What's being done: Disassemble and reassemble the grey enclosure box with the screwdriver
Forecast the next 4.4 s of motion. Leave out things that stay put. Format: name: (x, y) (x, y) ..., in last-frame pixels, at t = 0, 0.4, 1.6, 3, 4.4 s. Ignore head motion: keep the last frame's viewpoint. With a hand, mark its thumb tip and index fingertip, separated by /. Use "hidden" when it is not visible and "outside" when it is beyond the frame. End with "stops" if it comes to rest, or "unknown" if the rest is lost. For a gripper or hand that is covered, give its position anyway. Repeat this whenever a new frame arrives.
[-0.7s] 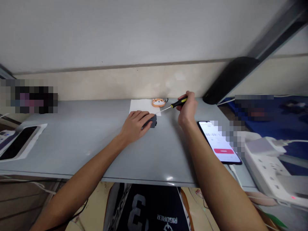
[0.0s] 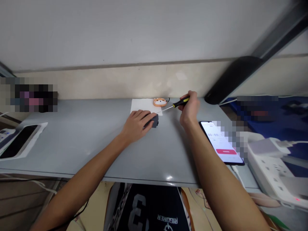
left hand: (152, 122)/(156, 116) (152, 122)/(156, 116) (146, 118)/(150, 113) (142, 115)/(142, 116) (144, 122)/(143, 116)
right hand: (190, 91)/(183, 99) (192, 91)/(184, 100) (193, 91)/(184, 98) (194, 92)/(186, 99) (198, 91)/(189, 98)

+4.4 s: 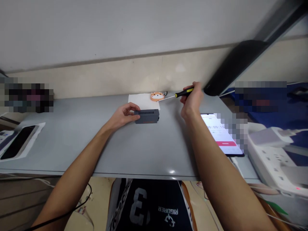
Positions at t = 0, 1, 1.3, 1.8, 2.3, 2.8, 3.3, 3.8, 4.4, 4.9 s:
black and yellow screwdriver: (179, 94) (181, 94) (181, 94) (178, 96) (180, 94) (185, 92) (182, 93) stops
left hand: (140, 117)/(139, 111) (142, 120)/(141, 111) (142, 122)/(142, 113) (143, 122)/(143, 116) (143, 122)/(143, 116) (142, 122)/(144, 116) (143, 119)/(143, 111) (142, 116)/(142, 112) stops
right hand: (196, 82)/(187, 90) (198, 82)/(190, 89) (198, 83)/(190, 89) (194, 83)/(186, 90) (198, 78)/(190, 87) (205, 79)/(195, 86) (201, 80)/(192, 87) stops

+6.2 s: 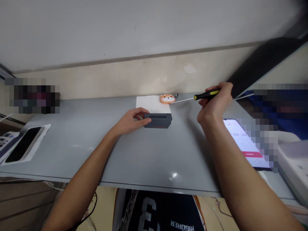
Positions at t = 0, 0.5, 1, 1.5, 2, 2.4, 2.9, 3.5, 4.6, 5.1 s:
grey enclosure box: (157, 120) (157, 120) (156, 120) (156, 120) (155, 122) (155, 122) (154, 121) (156, 125) (164, 123) (167, 124)
black and yellow screwdriver: (199, 96) (197, 97) (195, 98) (194, 98) (195, 98) (194, 98) (185, 109) (172, 125) (179, 122) (188, 116)
left hand: (151, 120)/(150, 117) (150, 118)/(149, 116) (151, 119)/(150, 117) (151, 119)/(149, 118) (149, 120)/(148, 118) (151, 125)/(148, 118) (148, 120)/(145, 115) (142, 120)/(147, 117) (157, 136)/(155, 120) (151, 127)/(157, 118)
right hand: (223, 84)/(212, 90) (221, 83)/(210, 90) (217, 83)/(207, 91) stops

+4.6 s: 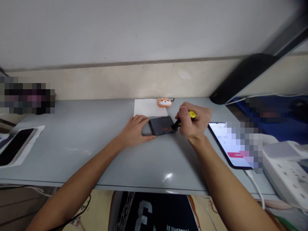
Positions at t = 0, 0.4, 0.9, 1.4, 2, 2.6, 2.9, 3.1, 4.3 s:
black and yellow screwdriver: (177, 125) (184, 120) (184, 115) (165, 119) (164, 119) (165, 117) (165, 115) (167, 114) (175, 114)
left hand: (155, 138)/(153, 123) (149, 130)/(155, 121) (149, 132)/(156, 125) (147, 126)/(152, 126) (145, 123)/(146, 125) (140, 108)/(140, 110) (142, 109)/(142, 110) (142, 117)/(145, 112) (151, 138)/(161, 125)
right hand: (182, 108)/(179, 121) (194, 100)/(187, 114) (194, 96)/(188, 107) (172, 100)/(167, 111) (174, 104)/(168, 113) (179, 101)/(168, 111) (183, 100)/(170, 110) (186, 100)/(173, 110) (194, 102)/(186, 108)

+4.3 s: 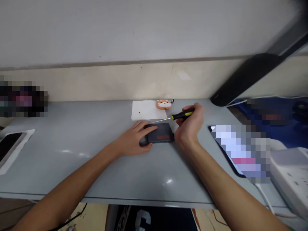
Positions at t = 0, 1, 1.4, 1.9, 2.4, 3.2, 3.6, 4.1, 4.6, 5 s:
grey enclosure box: (159, 133) (155, 132) (154, 133) (154, 133) (155, 133) (155, 132) (155, 132) (154, 133) (151, 134) (148, 132)
black and yellow screwdriver: (176, 117) (184, 141) (184, 141) (185, 142) (183, 130) (183, 122) (182, 123) (185, 122) (185, 118) (171, 117)
left hand: (150, 143)/(160, 129) (148, 143)/(156, 129) (147, 142)/(156, 129) (148, 143)/(155, 129) (154, 140)/(156, 135) (136, 109)/(137, 110) (138, 113)/(139, 114) (151, 138)/(155, 126) (141, 130)/(148, 122) (138, 124)/(144, 121)
right hand: (196, 104)/(188, 110) (200, 126)/(191, 140) (197, 124)/(191, 139) (201, 124)/(192, 138) (212, 113)/(195, 124) (205, 108)/(194, 116) (203, 110)/(193, 117) (208, 109)/(199, 115) (208, 106)/(196, 113) (188, 105)/(178, 114)

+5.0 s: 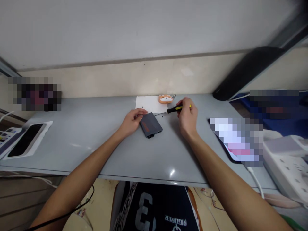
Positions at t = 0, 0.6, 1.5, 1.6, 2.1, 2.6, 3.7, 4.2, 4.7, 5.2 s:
grey enclosure box: (151, 124) (145, 126) (145, 126) (145, 126) (145, 126) (147, 131) (147, 135) stops
black and yellow screwdriver: (171, 110) (172, 112) (174, 114) (174, 114) (178, 112) (177, 111) (172, 108) (171, 110) stops
left hand: (141, 116)/(147, 114) (141, 113)/(143, 113) (143, 117)/(147, 117) (143, 117)/(147, 117) (143, 118)/(147, 117) (148, 123)/(150, 121) (136, 109)/(133, 116) (140, 104)/(141, 105) (141, 105)/(142, 105) (141, 107)/(141, 107)
right hand: (187, 98)/(178, 107) (187, 100)/(179, 108) (188, 102)/(181, 110) (189, 102)/(181, 110) (195, 100)/(186, 108) (193, 101)/(185, 108) (187, 98)/(180, 104) (185, 98)/(177, 105) stops

